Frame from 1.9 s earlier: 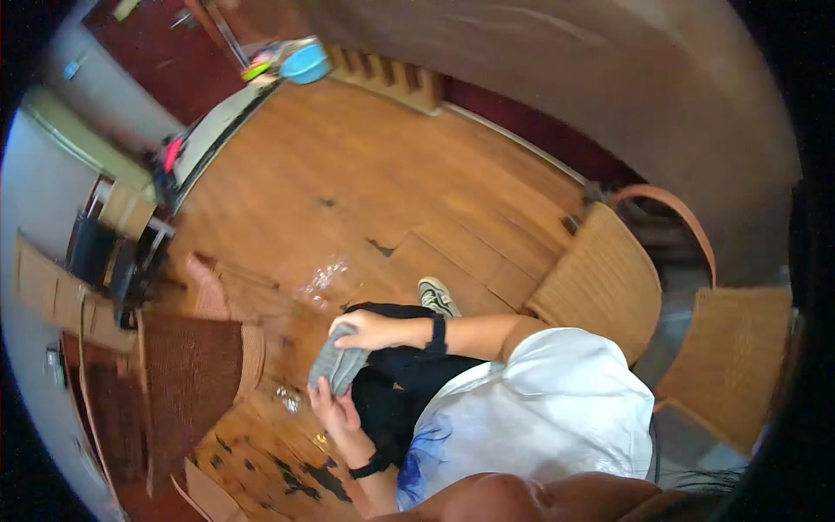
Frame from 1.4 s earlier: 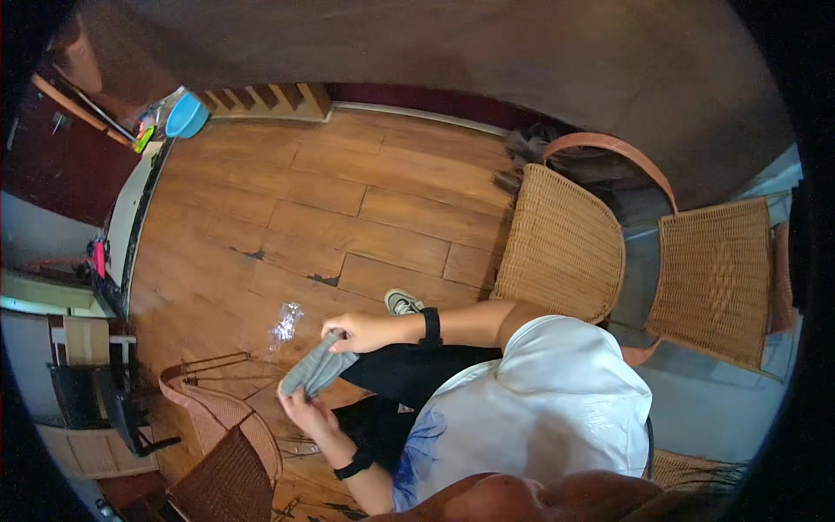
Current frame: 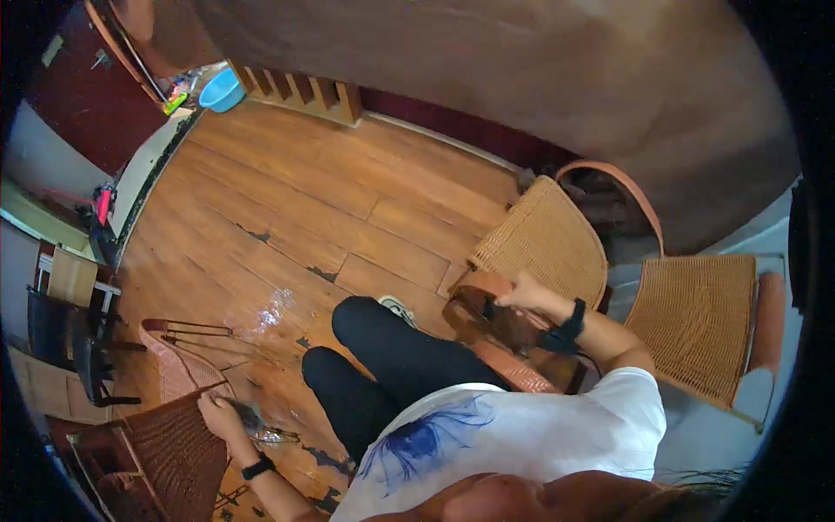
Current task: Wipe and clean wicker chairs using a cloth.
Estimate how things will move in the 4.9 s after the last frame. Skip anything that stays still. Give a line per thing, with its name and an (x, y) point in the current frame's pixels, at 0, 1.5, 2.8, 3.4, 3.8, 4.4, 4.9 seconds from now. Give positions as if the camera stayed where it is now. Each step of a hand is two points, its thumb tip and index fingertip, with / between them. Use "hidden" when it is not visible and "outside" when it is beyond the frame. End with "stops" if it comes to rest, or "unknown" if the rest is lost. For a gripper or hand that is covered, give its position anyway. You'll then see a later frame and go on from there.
folded gray cloth: (244, 416) (296, 365) (351, 246) (304, 268) (369, 232) (271, 296) (274, 298)
tan wicker armchair with headrest: (611, 294) (349, 167) (373, 162) stops
left hand: (213, 397)/(208, 392) (279, 350)/(277, 349) (353, 247)/(341, 228) (307, 283)/(294, 260) (370, 245)/(359, 220) (280, 299)/(261, 281) (282, 307)/(265, 289)
right hand: (498, 301)/(505, 300) (284, 323)/(267, 305) (362, 248)/(351, 228) (318, 279)/(307, 266) (379, 240)/(372, 229) (279, 299)/(269, 287) (280, 304)/(273, 293)

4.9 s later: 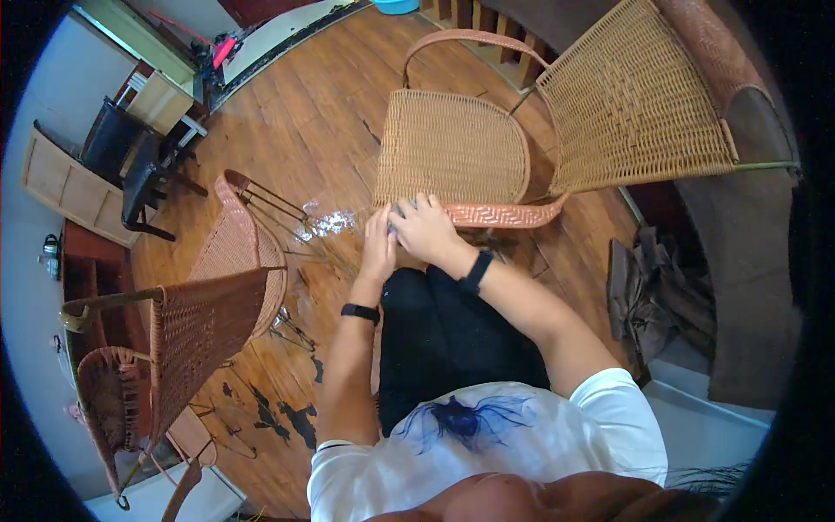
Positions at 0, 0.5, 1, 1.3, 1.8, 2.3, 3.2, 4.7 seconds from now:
folded gray cloth: (394, 219) (409, 231) (424, 244) (506, 232) (450, 238) (541, 227) (500, 222) (624, 186)
left hand: (394, 231)/(387, 204) (402, 262)/(396, 237) (422, 247)/(422, 221) (502, 245)/(504, 212) (450, 254)/(446, 225) (532, 241)/(536, 211) (502, 239)/(501, 210) (611, 215)/(620, 157)
right hand: (400, 229)/(397, 214) (401, 261)/(399, 243) (432, 249)/(431, 236) (517, 241)/(517, 227) (466, 255)/(462, 238) (550, 238)/(550, 225) (515, 238)/(514, 222) (654, 214)/(651, 180)

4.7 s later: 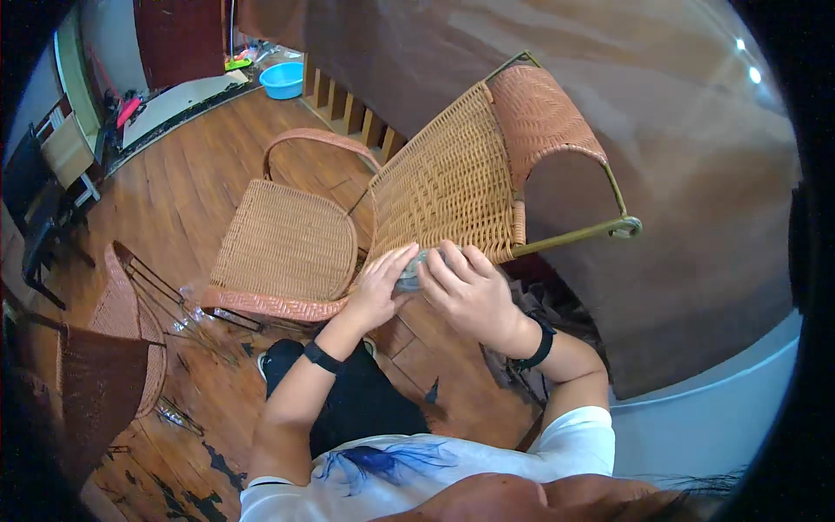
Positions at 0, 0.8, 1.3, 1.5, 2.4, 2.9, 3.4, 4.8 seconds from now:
folded gray cloth: (415, 271) (407, 290) (406, 283) (413, 277) (462, 286) (567, 250) (573, 74) (537, 76)
tan wicker armchair with headrest: (389, 222) (384, 227) (379, 228) (379, 229) (378, 230) (382, 221) (383, 218) (297, 224)
left hand: (417, 294)/(416, 247) (294, 297)/(284, 300) (237, 288)/(233, 293) (238, 291)/(237, 295) (244, 297)/(242, 301) (226, 278)/(217, 269) (320, 295)/(298, 288) (217, 262)/(200, 244)
right hand: (438, 290)/(429, 265) (443, 297)/(431, 278) (442, 290)/(430, 273) (449, 281)/(437, 264) (501, 281)/(501, 274) (590, 255)/(596, 243) (588, 96)/(576, 84) (558, 89)/(551, 83)

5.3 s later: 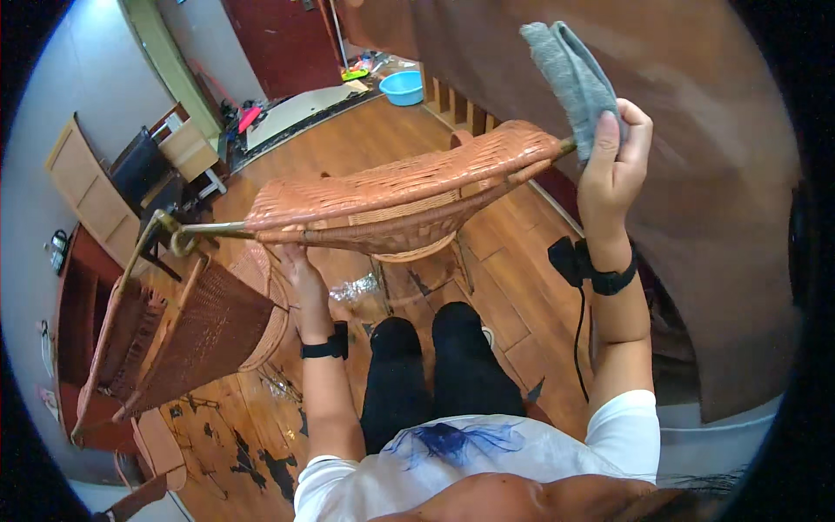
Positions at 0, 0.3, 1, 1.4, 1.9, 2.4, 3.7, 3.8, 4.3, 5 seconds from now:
folded gray cloth: (575, 86) (601, 85) (396, 296) (383, 273) (419, 179) (344, 187) (473, 154) (477, 154) (370, 188) (449, 160)
tan wicker armchair with headrest: (404, 224) (396, 213) (406, 205) stops
left hand: (290, 244)/(284, 229) (296, 264)/(283, 252) (397, 314)/(392, 299) (371, 285)/(366, 270) (372, 201)/(382, 186) (316, 202)/(314, 179) (426, 170)/(431, 154) (438, 168)/(445, 153) (332, 204)/(329, 187) (423, 191)/(434, 166)
right hand: (605, 115)/(606, 105) (623, 114)/(621, 102) (428, 283)/(432, 276) (435, 271)/(427, 257) (459, 188)/(451, 174) (394, 197)/(384, 176) (504, 144)/(507, 130) (511, 147)/(512, 135) (411, 199)/(406, 175) (471, 175)/(471, 151)

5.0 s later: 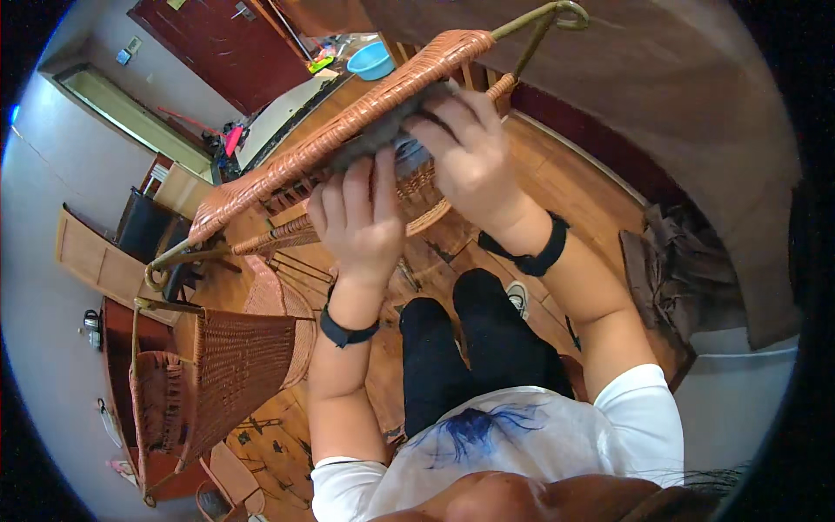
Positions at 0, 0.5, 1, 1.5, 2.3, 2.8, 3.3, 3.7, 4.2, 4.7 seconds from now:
folded gray cloth: (395, 137) (274, 208) (433, 115) (334, 202) (343, 211) (351, 199) (472, 115) (469, 135) (324, 223) (343, 210)
left hand: (381, 179)/(382, 149) (276, 237)/(268, 216) (409, 159)/(410, 122) (319, 243)/(319, 218) (338, 245)/(338, 228) (335, 240)/(332, 214) (459, 171)/(469, 137) (454, 184)/(464, 163) (314, 249)/(301, 237) (344, 236)/(327, 224)
right hand: (426, 146)/(416, 120) (321, 235)/(301, 214) (457, 131)/(443, 106) (374, 226)/(349, 202) (381, 238)/(358, 218) (390, 230)/(370, 205) (501, 120)/(493, 105) (499, 147)/(490, 131) (357, 235)/(335, 228) (383, 207)/(358, 209)

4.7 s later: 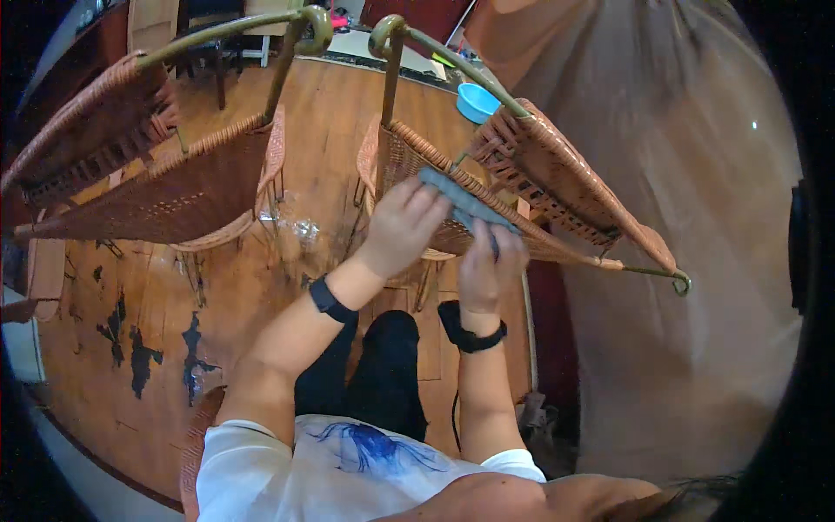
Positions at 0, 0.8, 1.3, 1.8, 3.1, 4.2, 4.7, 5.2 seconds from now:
folded gray cloth: (463, 204) (455, 200) (557, 264) (522, 254) (501, 246) (453, 227) (444, 209) (444, 187)
left hand: (436, 218)/(445, 197) (423, 211)/(435, 188) (524, 279)/(540, 267) (493, 268)/(510, 254) (474, 262)/(493, 244) (421, 240)/(435, 218) (409, 221)/(422, 198) (408, 199)/(421, 177)
right hand: (483, 235)/(477, 219) (466, 230)/(465, 218) (572, 277)/(573, 273) (527, 269)/(532, 264) (521, 265)/(525, 259) (463, 247)/(463, 238) (454, 234)/(454, 222) (463, 221)/(463, 209)

